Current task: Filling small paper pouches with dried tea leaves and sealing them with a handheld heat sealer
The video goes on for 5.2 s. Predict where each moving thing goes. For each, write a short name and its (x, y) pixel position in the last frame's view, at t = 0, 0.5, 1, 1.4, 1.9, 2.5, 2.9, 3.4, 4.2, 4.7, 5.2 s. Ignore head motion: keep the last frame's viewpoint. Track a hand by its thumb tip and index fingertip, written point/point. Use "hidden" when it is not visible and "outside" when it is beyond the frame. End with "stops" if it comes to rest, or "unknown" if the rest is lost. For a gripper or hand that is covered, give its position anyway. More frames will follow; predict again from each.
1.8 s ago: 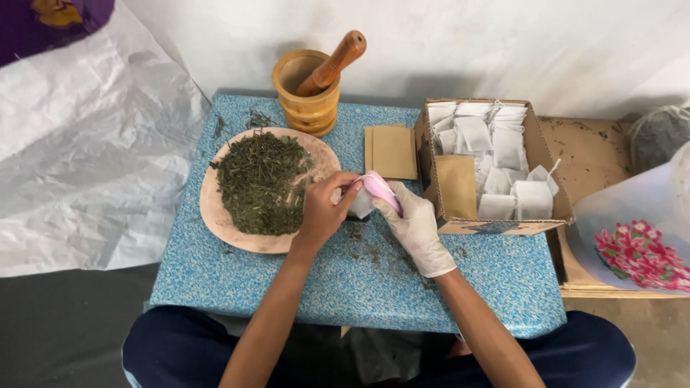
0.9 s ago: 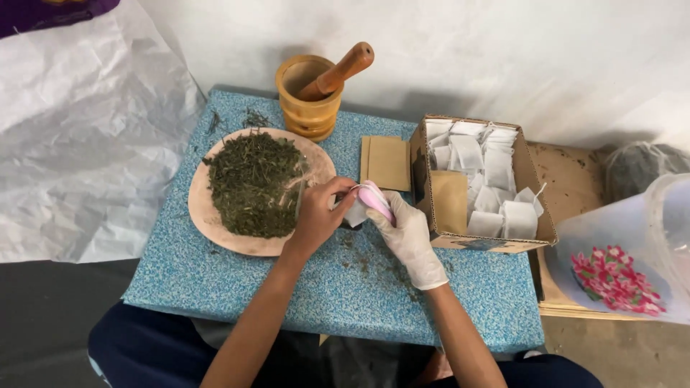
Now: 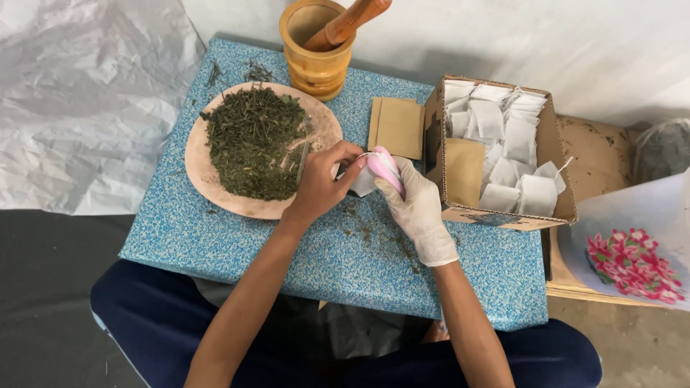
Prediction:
white tea pouch with string: (363, 180) (363, 176) (365, 172) (362, 172) (362, 170) (360, 168) (360, 168) (359, 165) (357, 162) stops
left hand: (365, 158)/(366, 159) (366, 155)/(372, 153) (367, 157)/(369, 157) (366, 155)/(358, 160) (367, 155)/(357, 161) (364, 154)/(355, 161) (362, 153)/(354, 160) (361, 149)/(351, 158) (358, 148)/(347, 157) (355, 145)/(343, 157) (354, 146)/(341, 157)
right hand: (371, 182)/(383, 163) (371, 180)/(382, 162) (368, 180)/(378, 164) (370, 180)/(379, 166) (371, 180)/(376, 166) (369, 181)/(377, 168) (369, 181)/(377, 168) (368, 182)/(377, 169) (365, 183)/(373, 170) stops

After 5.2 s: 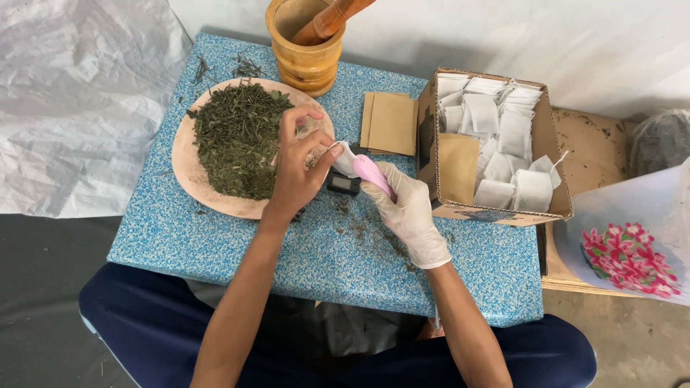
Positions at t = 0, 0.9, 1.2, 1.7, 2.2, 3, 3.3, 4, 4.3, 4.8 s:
white tea pouch with string: (344, 160) (342, 155) (341, 154) (342, 151) (340, 148) (348, 168) (349, 178) stops
left hand: (344, 146)/(331, 157) (341, 140)/(328, 152) (338, 139)/(328, 150) (338, 139)/(327, 151) (329, 134)/(320, 148) (345, 149)/(345, 149) (352, 155)/(354, 155) stops
right hand: (359, 186)/(365, 173) (358, 186)/(363, 174) (358, 185)/(363, 174) (359, 183)/(365, 171) (360, 181)/(370, 167) (360, 180)/(373, 161) (359, 181)/(369, 161) (360, 179)/(370, 165) stops

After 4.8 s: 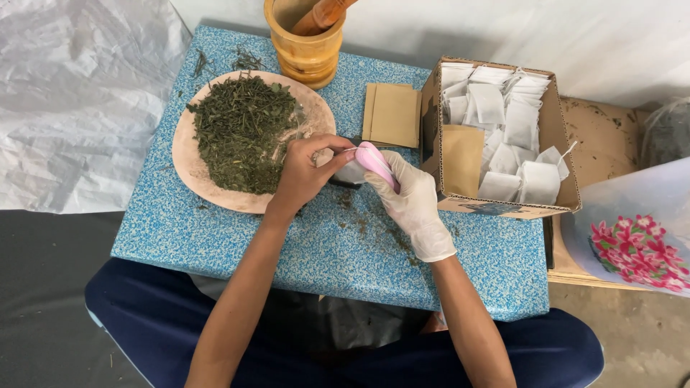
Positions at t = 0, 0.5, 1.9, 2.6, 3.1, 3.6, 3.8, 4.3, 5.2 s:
left hand: (353, 153)/(355, 148) (360, 158)/(350, 160) (357, 154)/(347, 160) (354, 151)/(344, 158) (353, 150)/(341, 156) (356, 151)/(357, 150) (354, 147)/(351, 152) (353, 145)/(347, 151) (347, 140)/(342, 146)
right hand: (362, 174)/(370, 160) (362, 175)/(367, 165) (364, 174)/(364, 172) stops

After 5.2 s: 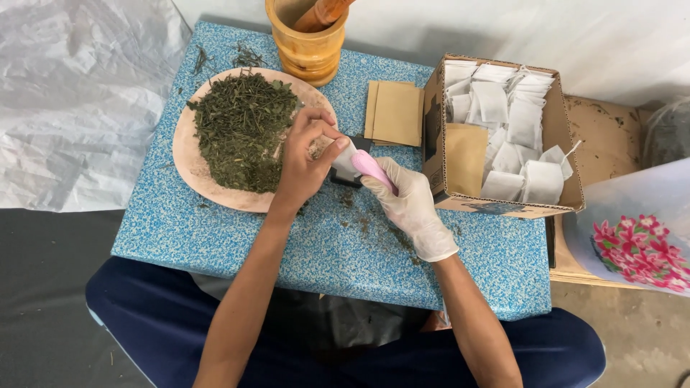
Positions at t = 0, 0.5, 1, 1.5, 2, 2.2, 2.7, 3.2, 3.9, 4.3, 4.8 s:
pink handheld heat sealer: (371, 169) (369, 169) (368, 170) (368, 171) (370, 170) (375, 166) (410, 154) (418, 154) (416, 155) (395, 155) (399, 152)
white tea pouch with string: (346, 160) (343, 158) (342, 156) (341, 155) (341, 154) (331, 146) (360, 168) (373, 171) (369, 164) (348, 149) (355, 153)
left hand: (349, 138)/(343, 144) (346, 137)/(339, 143) (343, 135)/(336, 143) (338, 133)/(332, 143) (335, 130)/(328, 137) (317, 122)/(313, 130) (355, 143)/(354, 145) (377, 169)/(374, 160) (360, 152)/(357, 147) (334, 131)/(335, 132) (343, 135)/(342, 135)
right hand: (361, 177)/(364, 172) (360, 177)/(365, 174) (359, 179)/(363, 174) (357, 179)/(363, 175) (359, 178)/(364, 171) (363, 177)/(369, 167) (377, 166)/(398, 143) (381, 161)/(399, 148) (380, 164)/(397, 148) (373, 162)/(398, 130) (379, 157)/(401, 122)

